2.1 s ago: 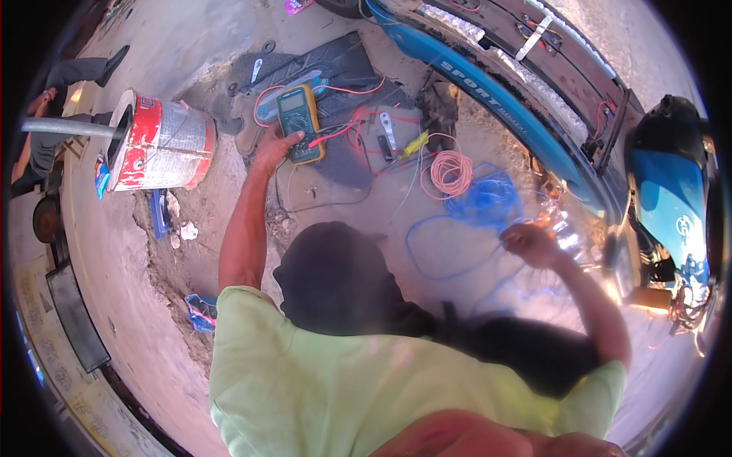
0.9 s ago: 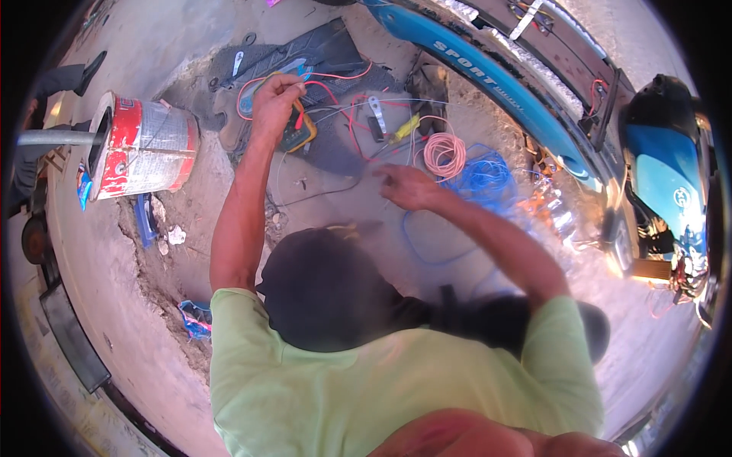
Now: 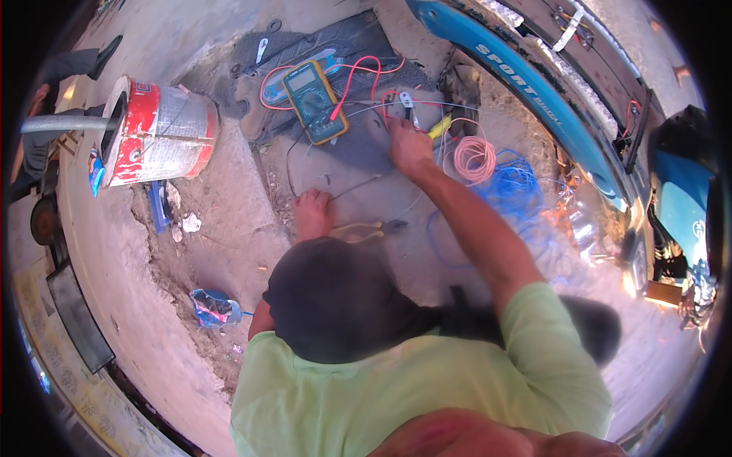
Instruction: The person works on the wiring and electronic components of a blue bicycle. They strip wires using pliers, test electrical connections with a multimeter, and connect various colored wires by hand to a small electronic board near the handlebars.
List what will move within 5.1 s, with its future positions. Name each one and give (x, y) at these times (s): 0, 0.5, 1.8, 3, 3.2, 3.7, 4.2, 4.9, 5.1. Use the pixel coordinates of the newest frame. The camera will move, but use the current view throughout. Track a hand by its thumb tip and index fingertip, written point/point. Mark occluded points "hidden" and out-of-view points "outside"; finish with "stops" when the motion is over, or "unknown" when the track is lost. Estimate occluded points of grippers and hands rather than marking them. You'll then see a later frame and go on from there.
green and yellow multimeter: (316, 103) (316, 103) (353, 113) hidden (90, 49) (315, 82) stops
test probe with red lead: (387, 121) (422, 152) (537, 232) (546, 158) (590, 199) (671, 306) (572, 225) (574, 172) (560, 165)
test probe with black lead: (352, 189) (300, 173) hidden hidden hidden hidden hidden (527, 236) (521, 239)
left hand: (329, 205)/(330, 195) (280, 157)/(286, 143) (348, 114)/(335, 105) unknown
right hand: (391, 141)/(398, 134) (441, 142)/(436, 136) (532, 243)/(526, 224) (517, 160)/(509, 161) (587, 210)/(585, 215) (663, 323)/(661, 295) (571, 243)/(560, 234) (533, 227)/(527, 216) (517, 212)/(506, 200)

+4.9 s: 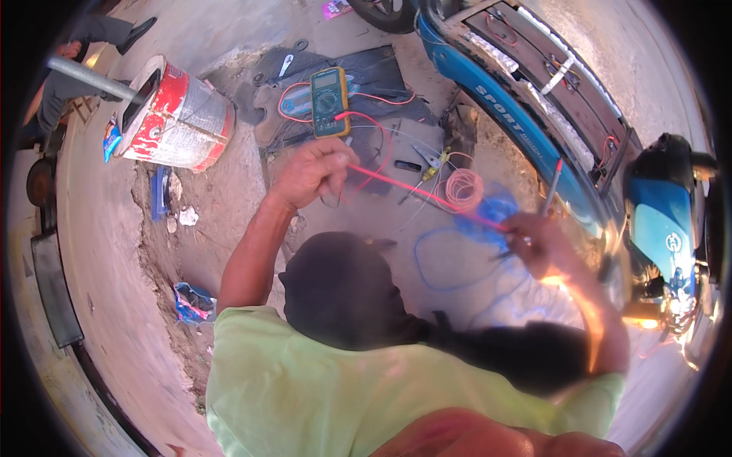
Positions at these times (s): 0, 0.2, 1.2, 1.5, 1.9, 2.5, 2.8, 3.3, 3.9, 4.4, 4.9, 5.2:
test probe with red lead: (550, 194) (536, 185) (466, 187) (501, 179) (480, 199) (491, 205) (485, 204) (476, 182) (480, 196) stops
test probe with black lead: (507, 254) (500, 252) (438, 210) (431, 176) (452, 187) (292, 111) (305, 100) (445, 164) (306, 101) (311, 101) (326, 97) (332, 96)
left hand: (344, 159)/(352, 166) (386, 228)/(388, 241) (462, 213)/(460, 220) (457, 190)/(455, 193) (466, 191)/(470, 182) (313, 111)/(313, 112) (319, 103)/(313, 108) (444, 171)/(445, 165) (326, 104)/(313, 99) (327, 103)/(314, 98) (333, 102)/(326, 91) (339, 99)/(333, 90)
right hand: (512, 242)/(507, 233) (498, 225)/(488, 214) (478, 202)/(476, 192) (489, 180)/(481, 164) (473, 201)/(465, 177) (483, 207)/(475, 194) (477, 208)/(469, 197) (471, 182)/(461, 177) (474, 197)/(466, 189) (469, 200)/(461, 193) stops

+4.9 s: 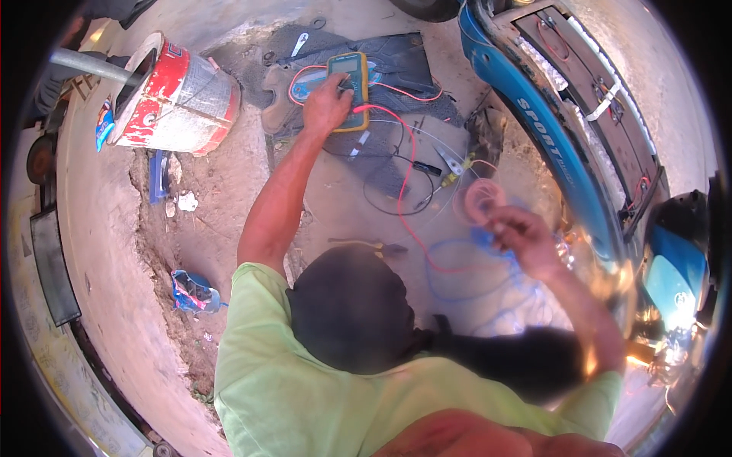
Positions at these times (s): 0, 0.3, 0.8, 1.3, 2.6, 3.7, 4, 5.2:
test probe with red lead: (503, 224) (503, 222) (497, 220) (503, 223) (500, 226) (552, 241) (570, 247) (603, 377)
test probe with black lead: (344, 85) (351, 84) (357, 84) (357, 83) (324, 86) (430, 156) (471, 191) (570, 258)
left hand: (352, 91)/(344, 78) (359, 88)/(353, 77) (364, 87)/(357, 76) (364, 87)/(356, 76) (336, 88)/(326, 78) (482, 214)/(484, 207) (471, 177)/(471, 183) (575, 263)/(566, 262)
right hand: (495, 227)/(488, 216) (494, 226)/(487, 216) (492, 224)/(484, 215) (496, 227)/(487, 217) (491, 229)/(483, 220) (502, 219)/(495, 205) (569, 259)/(559, 240) (618, 375)/(627, 362)

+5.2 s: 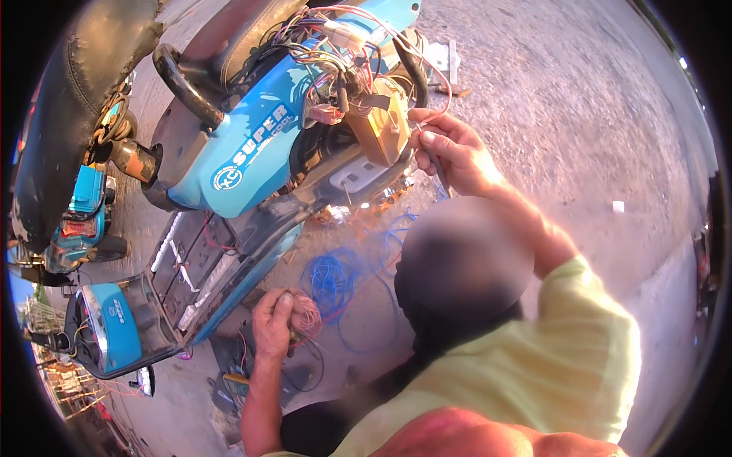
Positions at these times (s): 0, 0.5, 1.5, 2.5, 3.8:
test probe with black lead: (286, 299) (221, 364) (160, 425) (155, 448) (155, 429)
thin pink wire end: hidden hidden (134, 385) (135, 409) (136, 398)
left hand: (287, 296)/(296, 294) (272, 283)/(281, 282) (158, 400)/(157, 396) (150, 417)/(151, 415) (156, 404)/(148, 392)
right hand: (425, 133)/(410, 115) (447, 117)/(438, 105) (433, 98)/(426, 89) (434, 95)/(425, 87) (431, 101)/(423, 90)

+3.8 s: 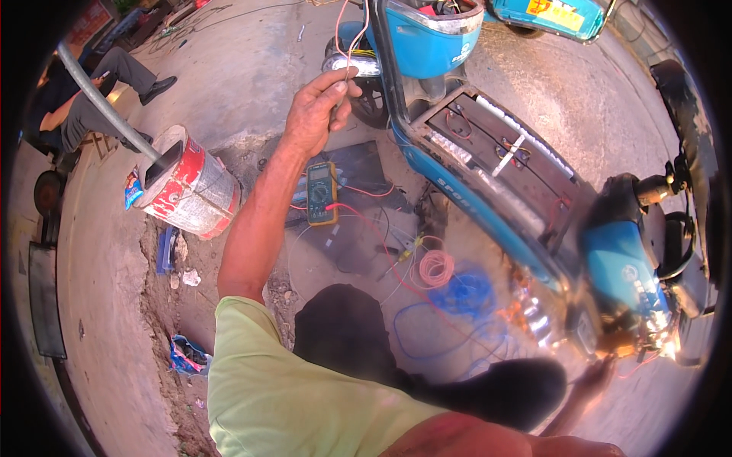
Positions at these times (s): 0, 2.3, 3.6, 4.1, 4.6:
test probe with black lead: (340, 89) hidden (351, 283) stops
thin pink wire end: (347, 51) hidden (336, 30) (348, 25) (349, 15)
left hand: (342, 85)/(354, 73) (365, 290)/(364, 273) (343, 102)/(343, 83) (345, 92)/(335, 87) (343, 92)/(356, 95)
right hand: (609, 364)/(614, 356) (363, 27)/(379, 42) (339, 33)/(348, 30) (345, 34)/(356, 36) (346, 31)/(354, 37)

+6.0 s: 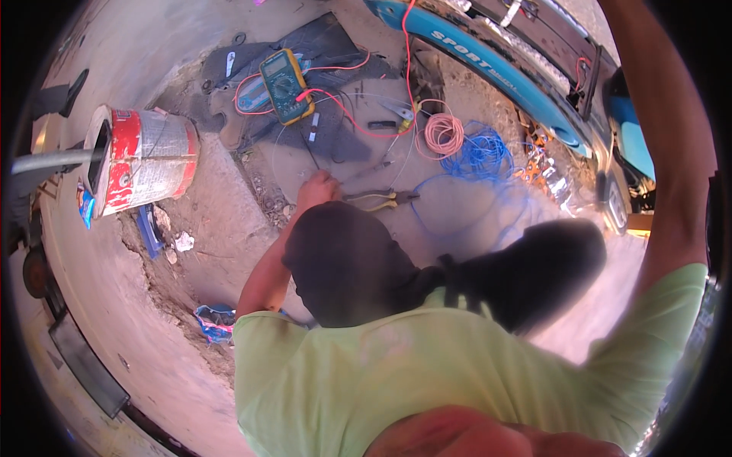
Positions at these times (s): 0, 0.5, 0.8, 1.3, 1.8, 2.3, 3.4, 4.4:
test probe with red lead: hidden hidden hidden hidden hidden hidden (625, 267) (609, 255)
test probe with black lead: (357, 176) (358, 177) (371, 179) outside outside outside outside outside
left hand: (334, 191)/(334, 185) (362, 186)/(362, 181) (376, 170)/(378, 167) unknown

